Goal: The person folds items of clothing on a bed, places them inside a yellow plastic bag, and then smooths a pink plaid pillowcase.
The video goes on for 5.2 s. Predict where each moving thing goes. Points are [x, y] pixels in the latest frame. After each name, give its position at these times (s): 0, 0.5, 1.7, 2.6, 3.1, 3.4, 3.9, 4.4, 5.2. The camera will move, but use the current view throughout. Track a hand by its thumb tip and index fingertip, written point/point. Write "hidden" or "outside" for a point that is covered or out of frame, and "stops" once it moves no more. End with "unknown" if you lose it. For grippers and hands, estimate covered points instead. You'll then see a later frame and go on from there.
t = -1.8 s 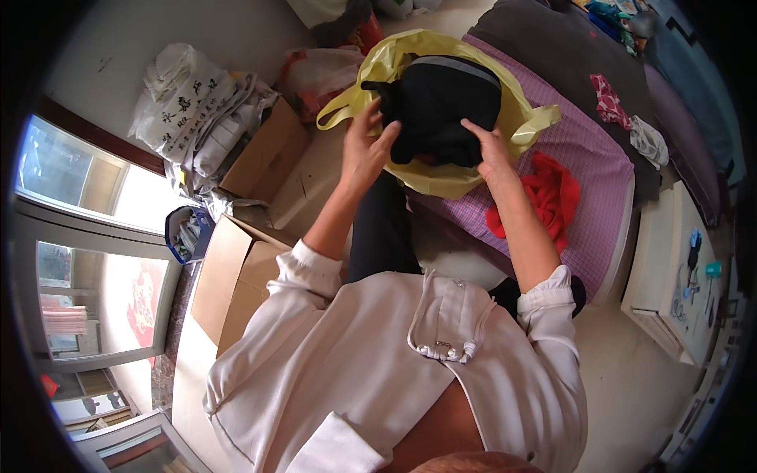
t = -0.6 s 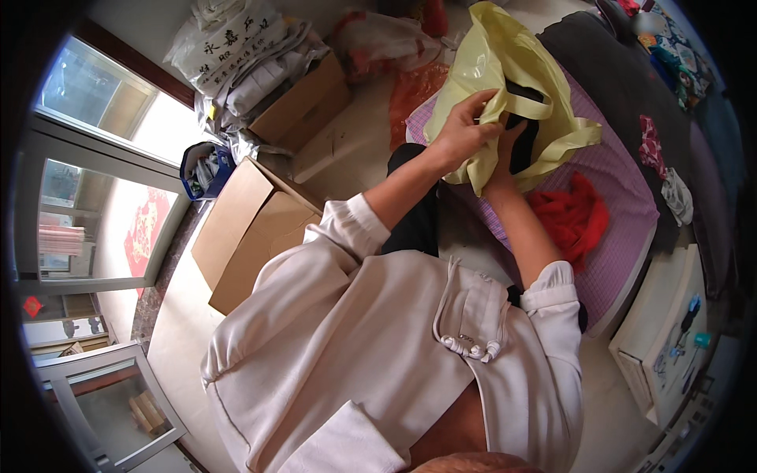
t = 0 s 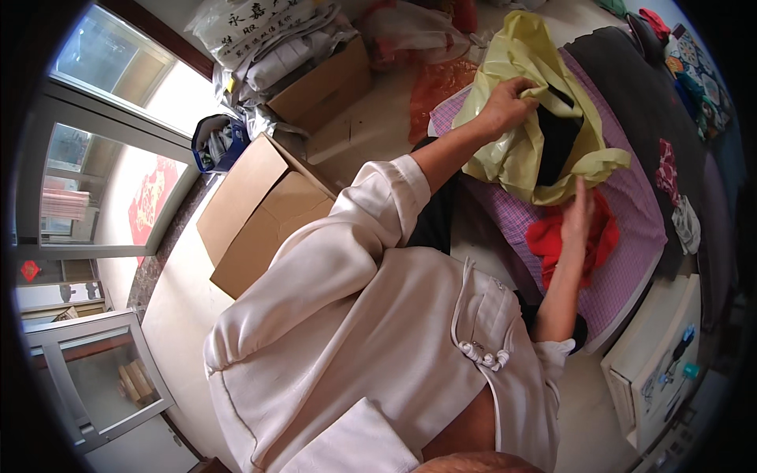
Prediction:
black garment with gray stripe: [557, 136] [531, 94] hidden hidden hidden hidden hidden hidden hidden
yellow plastic bag: [526, 116] [501, 82] [354, 90] [380, 91] [393, 72] stops
red garment: [575, 239] [575, 239] [575, 239] [582, 239] [574, 236] [565, 233] [555, 201] [587, 230] [587, 230]
pink plaid pillowcase: [585, 201] [585, 201] [585, 201] [585, 201] [585, 201] [600, 179] [606, 207] [589, 215] [592, 218]
left hand: [536, 102]/[538, 89] [554, 113]/[515, 68] [336, 61]/[341, 53] [372, 78]/[364, 81] [459, 91]/[454, 80] [488, 101]/[475, 85] [520, 101]/[515, 98] [559, 193]/[568, 168] [580, 251]/[594, 233]
right hand: [584, 179]/[583, 174] [532, 107]/[535, 100] [530, 236]/[547, 221] [538, 247]/[554, 229] [566, 239]/[606, 242] [569, 225]/[593, 227] [577, 215]/[589, 194] [619, 289]/[618, 304] [618, 306]/[614, 315]

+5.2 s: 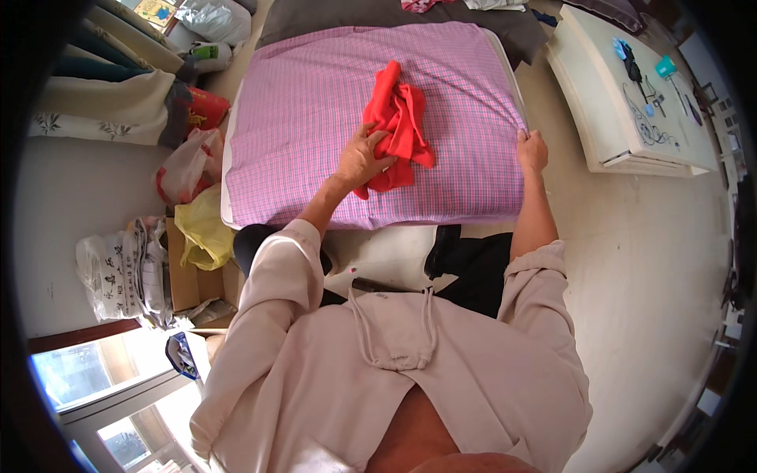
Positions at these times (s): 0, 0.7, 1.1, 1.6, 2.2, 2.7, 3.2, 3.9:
pink plaid pillowcase: [376, 124] [356, 129] [361, 125] [378, 122] [365, 122] [360, 121] [361, 124] [358, 114]
left hand: [396, 158]/[389, 130] [240, 176]/[231, 180] [224, 182]/[223, 184] [230, 135]/[227, 148] [229, 116]/[226, 124] [240, 82]/[238, 89] [231, 76]/[230, 90] [290, 57]/[289, 52]
right hand: [519, 129]/[529, 136] [530, 128]/[539, 139] [519, 136]/[527, 142] [522, 87]/[526, 103] [515, 59]/[522, 69] [514, 39]/[521, 46] [497, 32]/[510, 39] [418, 34]/[421, 28]

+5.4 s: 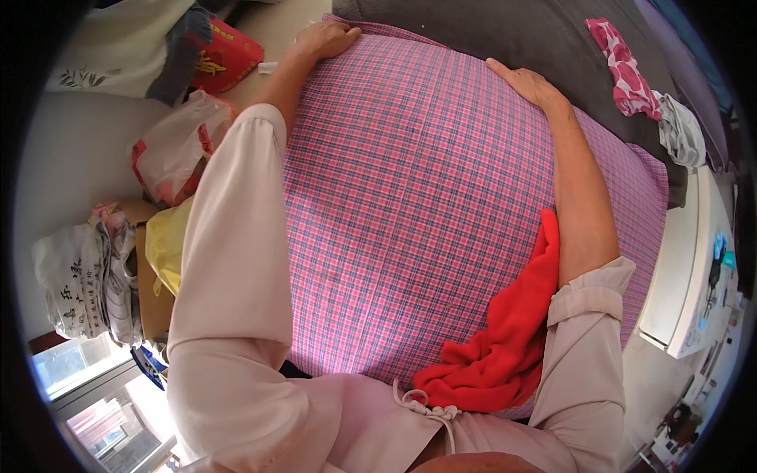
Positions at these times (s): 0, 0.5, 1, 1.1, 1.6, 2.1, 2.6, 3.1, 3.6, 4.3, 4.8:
pink plaid pillowcase: [450, 207] [443, 213] [453, 226] [453, 226] [453, 226] [454, 231] [478, 229] stops
left hand: [357, 28]/[350, 30] [354, 33]/[344, 26] [375, 160]/[365, 109] [378, 154]/[369, 103] [339, 215]/[317, 163] [240, 275]/[229, 236] [389, 348]/[391, 303] [397, 345]/[395, 296] [391, 355]/[402, 322] [590, 193]/[589, 152] [610, 193]/[600, 157]
right hand: [488, 64]/[503, 78] [484, 62]/[499, 76] [534, 108]/[537, 90] [581, 158]/[593, 134] [569, 335]/[598, 307] [567, 384]/[601, 358] [556, 387]/[589, 359] [568, 382]/[592, 364] [574, 360]/[603, 342] [585, 326]/[603, 295] [573, 326]/[592, 293]

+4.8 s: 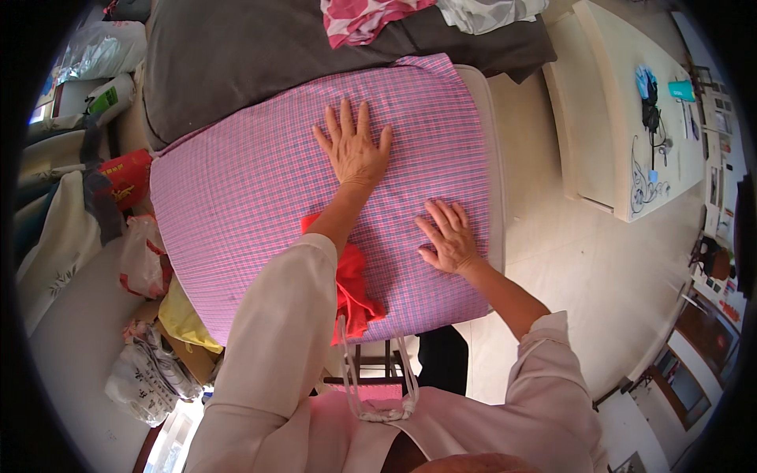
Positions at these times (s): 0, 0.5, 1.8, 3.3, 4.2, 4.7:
pink plaid pillowcase: [331, 195] [331, 195] [341, 201] [308, 166] stops
left hand: [388, 127]/[362, 103] [378, 133]/[357, 109] [383, 144]/[356, 121] [382, 153]/[358, 128] [386, 118]/[366, 98] [386, 115]/[366, 95]
right hand: [421, 250]/[418, 219] [413, 151]/[415, 121] [467, 83]/[460, 76] [440, 133]/[413, 82] [456, 140]/[418, 85] [448, 138]/[406, 86]

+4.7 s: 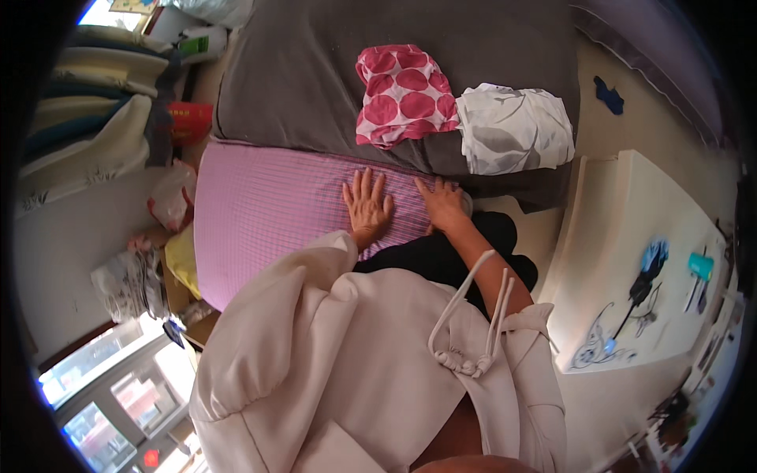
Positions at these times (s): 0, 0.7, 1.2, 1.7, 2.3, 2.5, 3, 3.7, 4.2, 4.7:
pink polka-dot cloth: [405, 95] [409, 88] [411, 111] [369, 123] [345, 190] [347, 187] [338, 191] [273, 61] [273, 81] [273, 81]
left hand: [388, 196]/[381, 173] [379, 76]/[370, 81] [412, 120]/[413, 108] [338, 123]/[353, 101] [284, 155]/[294, 146] [301, 147]/[307, 151] [311, 171]/[319, 159] [234, 69]/[241, 57] [366, 81]/[355, 61] [502, 152]/[519, 109]
right hand: [430, 234]/[419, 177] [438, 167]/[453, 161] [440, 110]/[442, 106] [414, 135]/[419, 119] [401, 213]/[383, 199] [426, 191]/[422, 177] [430, 188]/[427, 186] [427, 192]/[424, 187] [424, 186]/[422, 183] [419, 187]/[417, 187]

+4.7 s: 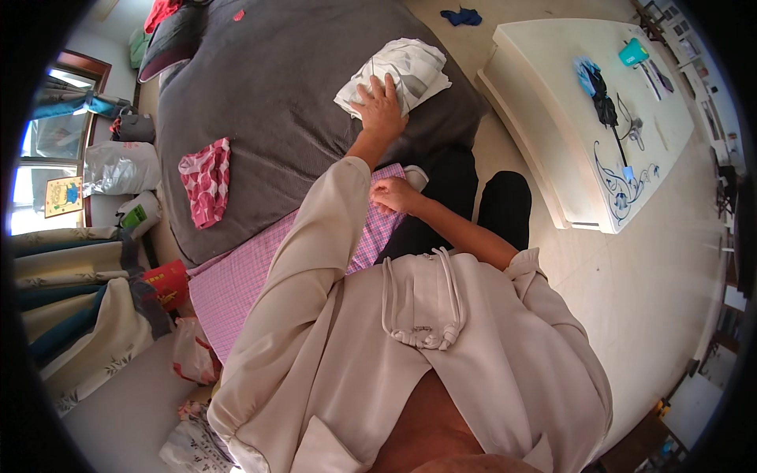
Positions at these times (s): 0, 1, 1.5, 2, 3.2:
white and gray patterned cloth: [395, 78] [267, 125] [279, 135] [286, 135] [206, 171]
left hand: [406, 115]/[387, 74] [255, 118]/[253, 114] [292, 138]/[272, 125] [277, 150]/[274, 145] [210, 189]/[200, 184]
right hand: [371, 195]/[371, 198] [382, 163]/[379, 168] [382, 171]/[380, 173] stops

